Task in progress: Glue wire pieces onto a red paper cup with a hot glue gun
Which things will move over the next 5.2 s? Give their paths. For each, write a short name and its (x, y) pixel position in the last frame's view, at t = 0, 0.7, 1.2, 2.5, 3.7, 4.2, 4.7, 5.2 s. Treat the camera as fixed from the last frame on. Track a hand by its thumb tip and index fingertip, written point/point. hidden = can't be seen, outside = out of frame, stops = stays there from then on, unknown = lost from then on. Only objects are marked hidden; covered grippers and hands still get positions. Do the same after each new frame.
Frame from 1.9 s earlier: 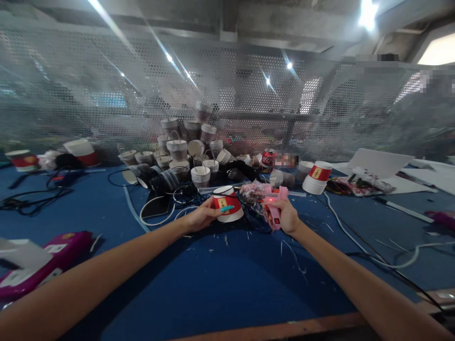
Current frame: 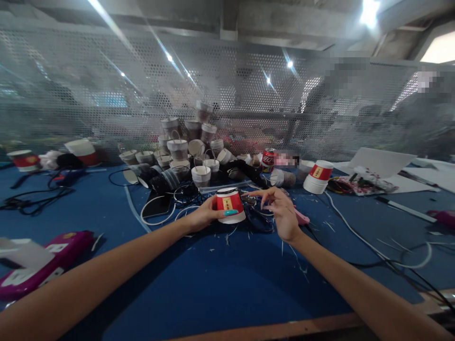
red and white paper cup with black wire: (230, 206) (229, 207) (227, 208) (229, 207) (223, 199) stops
left hand: (230, 215)/(233, 199) (228, 215)/(234, 198) (231, 217)/(234, 199) (235, 216)/(235, 199) (234, 209)/(223, 190) stops
right hand: (269, 210)/(264, 204) (265, 214)/(258, 207) (261, 221)/(256, 214) (256, 220)/(250, 217) (252, 226)/(244, 226) (251, 218)/(245, 217) stops

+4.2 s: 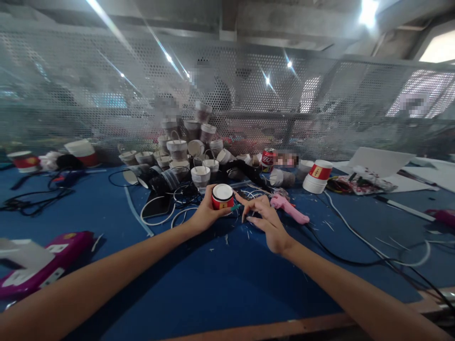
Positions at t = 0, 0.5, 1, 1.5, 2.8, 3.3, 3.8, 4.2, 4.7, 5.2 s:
right hand: (250, 218)/(244, 217) (251, 216)/(245, 217) (250, 217)/(243, 217) (251, 214)/(243, 217) (253, 210)/(243, 215) (255, 207)/(242, 218) (258, 205)/(245, 214) (254, 207)/(244, 218) (265, 199)/(256, 208) (250, 210)/(241, 215)

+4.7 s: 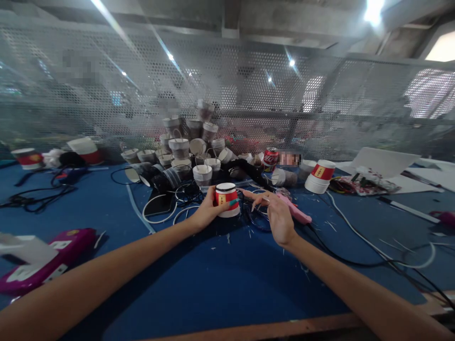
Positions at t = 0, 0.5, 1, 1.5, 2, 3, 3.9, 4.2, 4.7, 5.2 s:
red and white paper cup with black wire: (227, 200) (229, 203) (227, 203) (225, 196) (226, 199) (217, 189) (224, 195) (224, 196) (227, 201) (228, 202)
pink hot glue gun: (292, 207) (292, 207) (292, 207) (292, 207) (292, 207) (292, 207) (278, 195) (274, 192) (267, 201) (266, 204)
left hand: (231, 203)/(225, 190) (235, 206)/(229, 192) (232, 212)/(230, 194) (228, 202)/(228, 189) (227, 202)/(230, 192) (216, 190)/(219, 184) (225, 198)/(226, 189) (230, 204)/(228, 191) (232, 209)/(230, 192) (233, 209)/(231, 193)
right hand: (268, 199)/(259, 207) (253, 210)/(244, 214) (247, 215)/(244, 225) (279, 201)/(290, 191) (262, 201)/(262, 192) (267, 193)/(270, 211) unknown

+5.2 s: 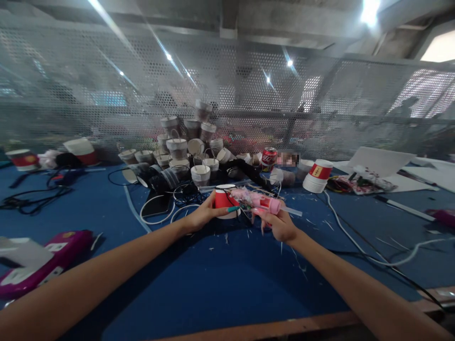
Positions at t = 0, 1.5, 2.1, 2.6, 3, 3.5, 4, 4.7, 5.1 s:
right hand: (254, 211)/(253, 217) (264, 204)/(258, 205) (265, 202)/(260, 204) (265, 204)/(258, 205) (262, 208)/(257, 210) (265, 203)/(260, 203) (265, 204)/(259, 205) stops

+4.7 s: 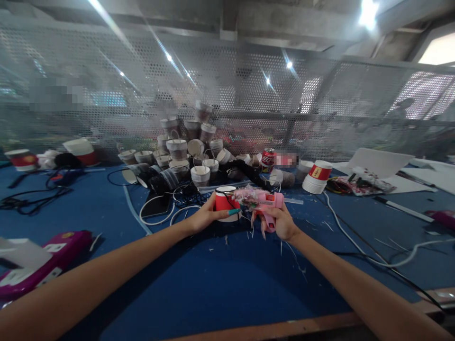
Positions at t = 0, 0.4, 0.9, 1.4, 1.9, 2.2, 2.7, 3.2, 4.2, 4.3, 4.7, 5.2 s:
pink hot glue gun: (264, 202) (266, 201) (267, 201) (265, 201) (266, 201) (268, 200) (269, 198) (269, 194) (291, 208) stops
right hand: (261, 208)/(257, 209) (263, 206)/(258, 209) (263, 206)/(258, 210) (260, 207)/(258, 210) (262, 207)/(260, 210) (263, 206)/(262, 209) (265, 205)/(264, 207) (263, 200)/(262, 207) (253, 228)/(240, 216) (251, 230)/(239, 220) (259, 219)/(252, 211) (259, 221)/(253, 212)

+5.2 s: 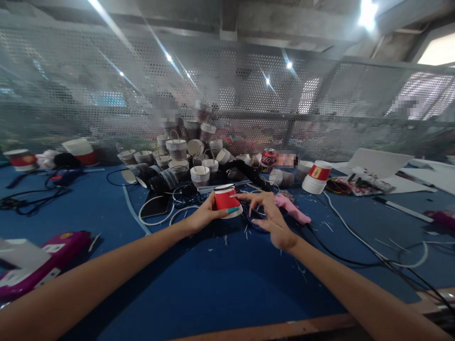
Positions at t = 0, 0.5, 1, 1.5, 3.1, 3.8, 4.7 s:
pink hot glue gun: (290, 207) (290, 207) (290, 207) (290, 207) (290, 207) (290, 207) (272, 204)
left hand: (231, 211)/(228, 194) (232, 216)/(230, 195) (228, 216)/(227, 195) (226, 216)/(229, 194) (218, 214)/(230, 195) (223, 207)/(227, 194) (224, 210)/(228, 196)
right hand: (258, 221)/(253, 212) (253, 226)/(246, 217) (261, 212)/(259, 203) (263, 212)/(260, 199) (263, 214)/(263, 201) (264, 199)/(265, 191) unknown

